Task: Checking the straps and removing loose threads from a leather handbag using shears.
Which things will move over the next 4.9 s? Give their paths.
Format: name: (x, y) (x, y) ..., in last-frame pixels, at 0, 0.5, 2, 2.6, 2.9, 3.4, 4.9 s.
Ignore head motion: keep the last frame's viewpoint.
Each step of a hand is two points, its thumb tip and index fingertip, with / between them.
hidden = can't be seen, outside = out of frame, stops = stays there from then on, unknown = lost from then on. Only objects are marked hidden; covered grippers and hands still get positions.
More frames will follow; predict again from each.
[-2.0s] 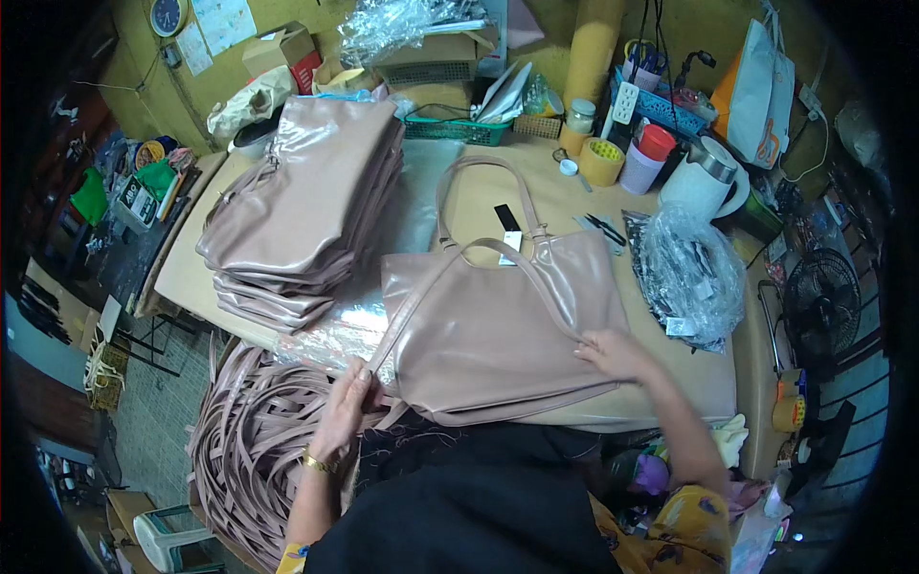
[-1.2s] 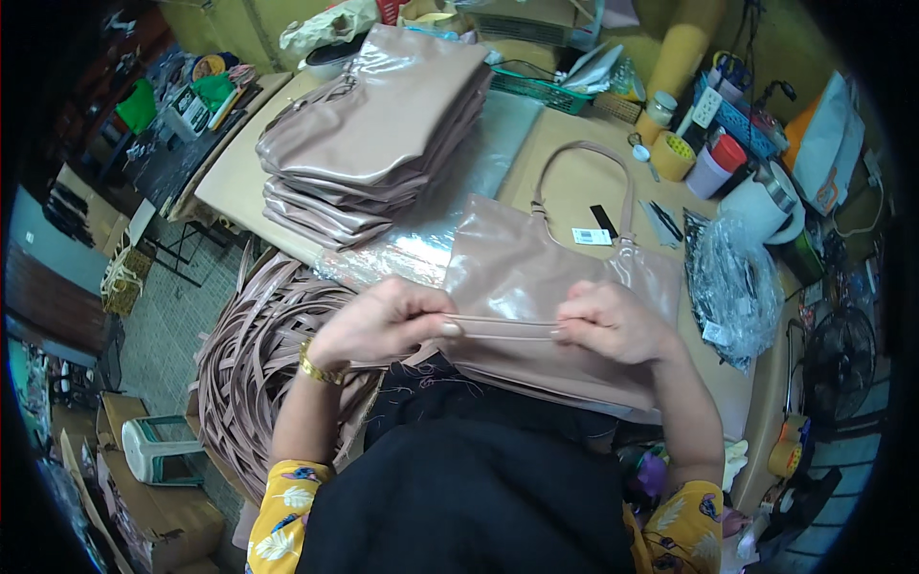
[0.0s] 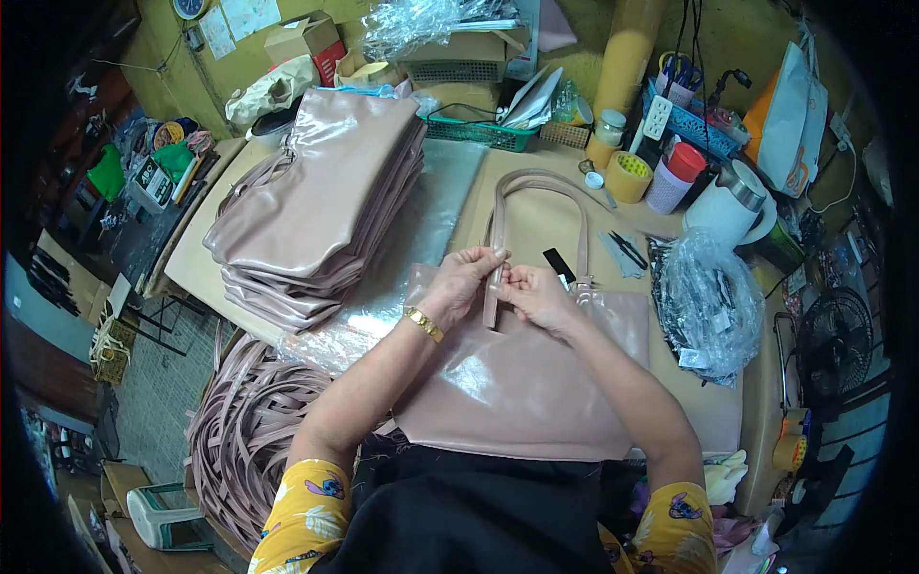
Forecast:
pink leather strap: (543, 174) (547, 176) (531, 164) (526, 166) (526, 166) (529, 172) (540, 183)
left hand: (496, 249)/(506, 260) (494, 257)/(491, 268) (484, 282)/(482, 274) (489, 296)/(484, 265) (495, 303)/(483, 263) (492, 273)/(479, 256) (492, 278)/(474, 257)
right hand: (497, 290)/(501, 292) (490, 284)/(493, 285) (496, 239)/(499, 236) (508, 235)/(511, 232) (512, 233)/(515, 230) (502, 311)/(496, 285) (501, 243)/(503, 247)

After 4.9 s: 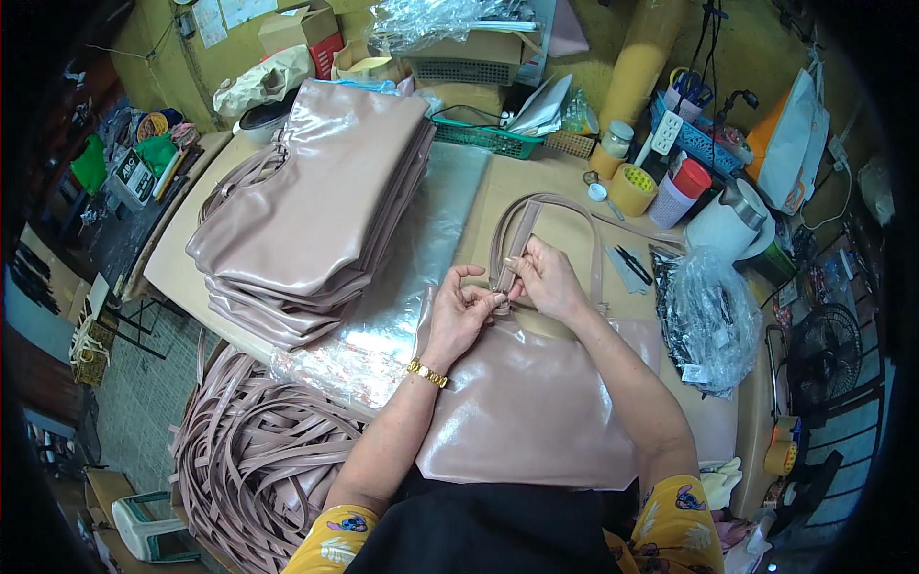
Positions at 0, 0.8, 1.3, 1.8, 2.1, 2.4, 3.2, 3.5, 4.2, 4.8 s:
pink leather handbag: (531, 405) (533, 408) (529, 404) (528, 402) (529, 404) (530, 404) (528, 403) (531, 404) (540, 417) (552, 402)
pink leather strap: (553, 197) (556, 188) (552, 189) (554, 191) (556, 191) (555, 190) (560, 192) (564, 193) (577, 201) (563, 182)
left hand: (500, 295)/(480, 271) (493, 308)/(488, 272) (495, 303)/(485, 273) (497, 299)/(488, 274) (495, 299)/(487, 276) (495, 297)/(488, 276) (498, 300)/(491, 279) (491, 297)/(488, 271) (495, 268)/(489, 259) (490, 176)/(485, 208)
right hand: (511, 259)/(512, 262) (514, 344)/(519, 340) (507, 279)/(509, 279) (505, 273)/(510, 276) (515, 277)/(515, 278) (513, 275)/(511, 275) (504, 288)/(498, 284) (506, 300)/(508, 294) (480, 381)/(485, 376) (675, 178)/(691, 200)

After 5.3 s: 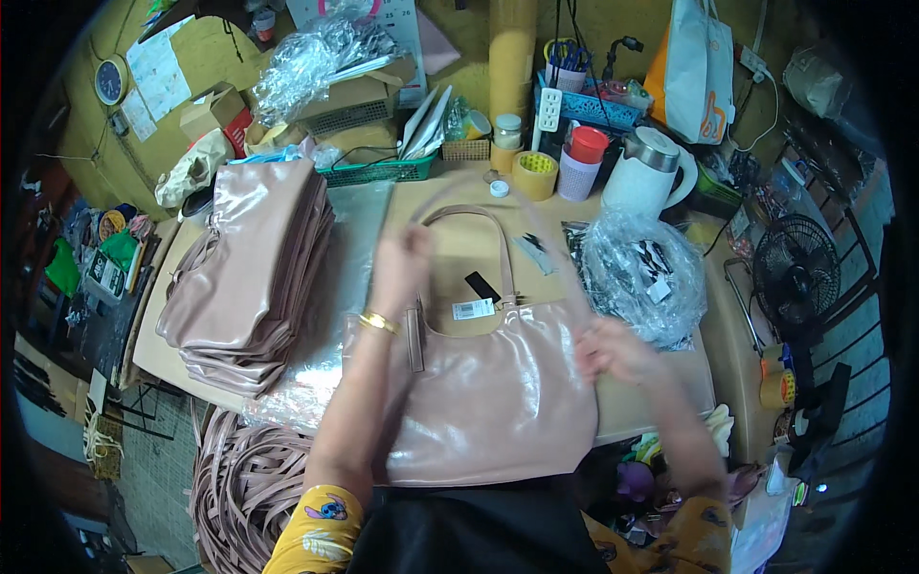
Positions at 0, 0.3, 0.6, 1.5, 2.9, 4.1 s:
pink leather handbag: (481, 399) (482, 402) (492, 405) (480, 424) (485, 419) (483, 416)
pink leather strap: (474, 175) (465, 212) (478, 216) (466, 223) (454, 242) (465, 223)
left hand: (426, 238)/(424, 233) (507, 288)/(491, 289) (511, 309)/(508, 290) (503, 338)/(504, 324) (515, 324)/(497, 306) (501, 312)/(495, 291)
right hand: (586, 332)/(576, 337) (542, 354)/(537, 353) (551, 327)/(552, 331) (526, 337)/(544, 308) (523, 304)/(524, 300) (516, 333)/(518, 336)

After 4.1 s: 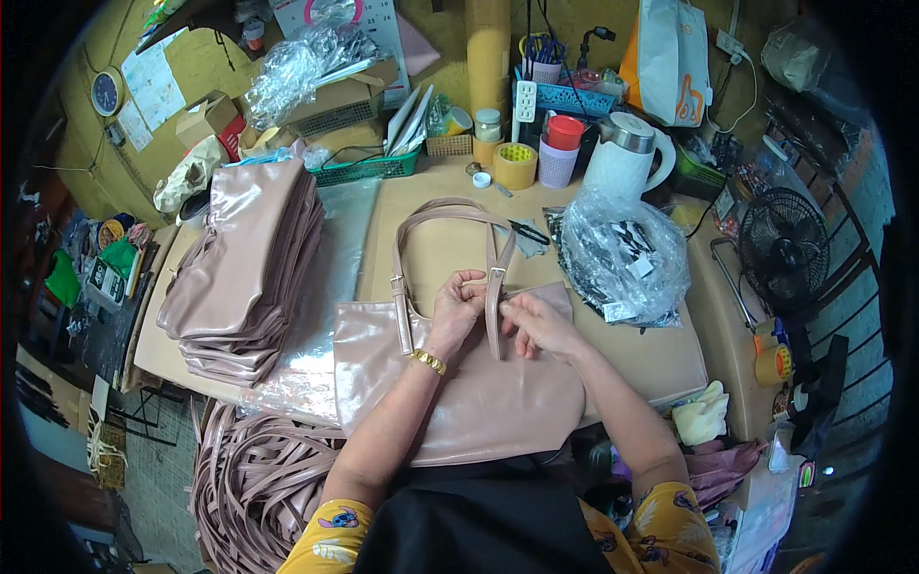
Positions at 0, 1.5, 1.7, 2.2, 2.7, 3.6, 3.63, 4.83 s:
left hand: (490, 294)/(484, 275) (480, 284)/(482, 291) (495, 287)/(498, 286) (498, 294)/(495, 294) (502, 296)/(499, 297) (484, 263)/(498, 282) (487, 263)/(499, 281) (482, 230)/(491, 239)
right hand: (504, 313)/(507, 317) (521, 296)/(519, 291) (511, 260)/(515, 257) (495, 258)/(500, 256) (505, 270)/(509, 268) (500, 317)/(497, 312) (500, 324)/(498, 320) (503, 263)/(515, 265)

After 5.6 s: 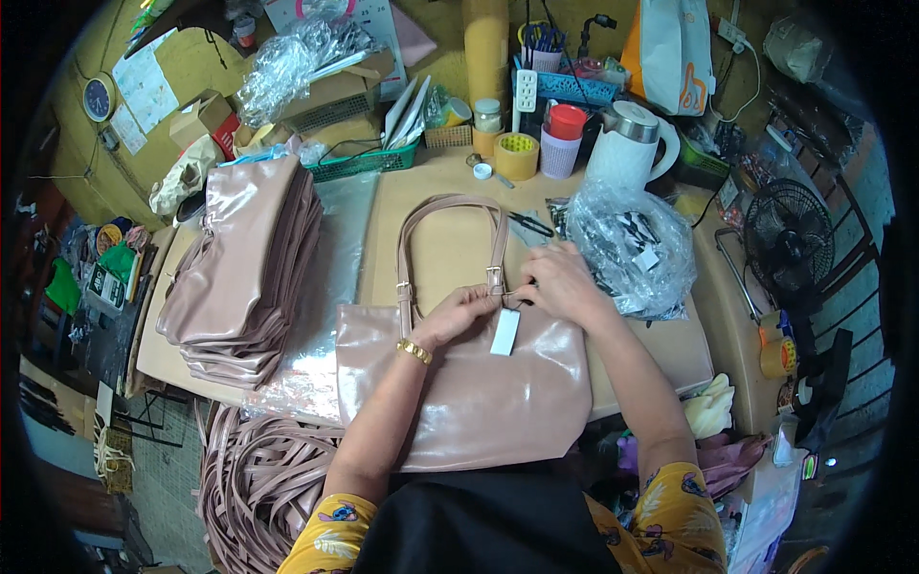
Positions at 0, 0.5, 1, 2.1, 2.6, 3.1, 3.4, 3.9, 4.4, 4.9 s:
pink leather handbag: (471, 387) (472, 390) (466, 393) (462, 392) (464, 364) (456, 351) (453, 338) (456, 339) (453, 342) (459, 329)
pink leather strap: (449, 199) (449, 199) (449, 199) (439, 205) (422, 179) (419, 183) (421, 179) (431, 174) stops
left hand: (501, 308)/(507, 303) (504, 302)/(503, 310) (504, 336)/(495, 317) (500, 309)/(505, 303) (502, 316)/(475, 270) (369, 428)/(360, 401) (360, 402)/(360, 382) (368, 404)/(372, 398) (432, 409)/(412, 366) (263, 472)/(258, 466)
right hand: (523, 299)/(533, 288) (533, 324)/(541, 301) (555, 362)/(561, 333) (506, 339)/(515, 347) (534, 380)/(548, 332) (582, 352)/(575, 341) (584, 357)/(573, 350) (475, 346)/(473, 316) (550, 392)/(572, 340) (608, 343)/(615, 303)

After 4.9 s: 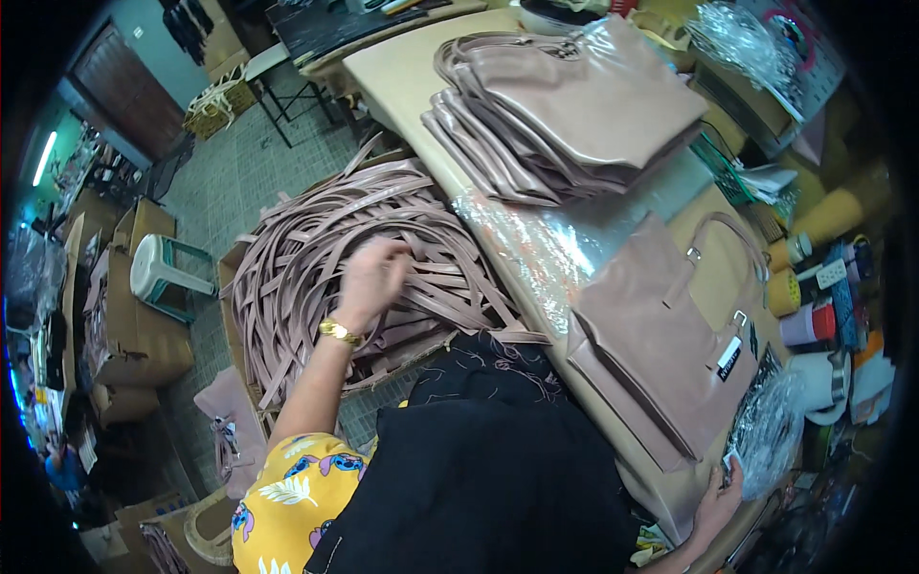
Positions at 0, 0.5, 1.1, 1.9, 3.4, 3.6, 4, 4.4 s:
pink leather handbag: (663, 344) (663, 344) (663, 379) (671, 417) (698, 418) (684, 410) (681, 410) (516, 333)
pink leather strap: (732, 222) (732, 222) (727, 198) (503, 273) (440, 310) (464, 310) (440, 301) (176, 275)
left hand: (407, 260)/(409, 251) (655, 288)/(660, 265) (723, 267)/(720, 266) (501, 296)/(497, 257) (467, 324)/(497, 305) (467, 324)/(502, 325) (459, 320)/(461, 279) (163, 304)/(163, 259)
right hand: (712, 471)/(737, 455) (680, 475)/(693, 472) (685, 472)/(682, 462) (707, 441)/(721, 422) (705, 461)/(719, 453) (703, 457)/(712, 455) (706, 455)/(719, 445) (749, 363)/(753, 326)

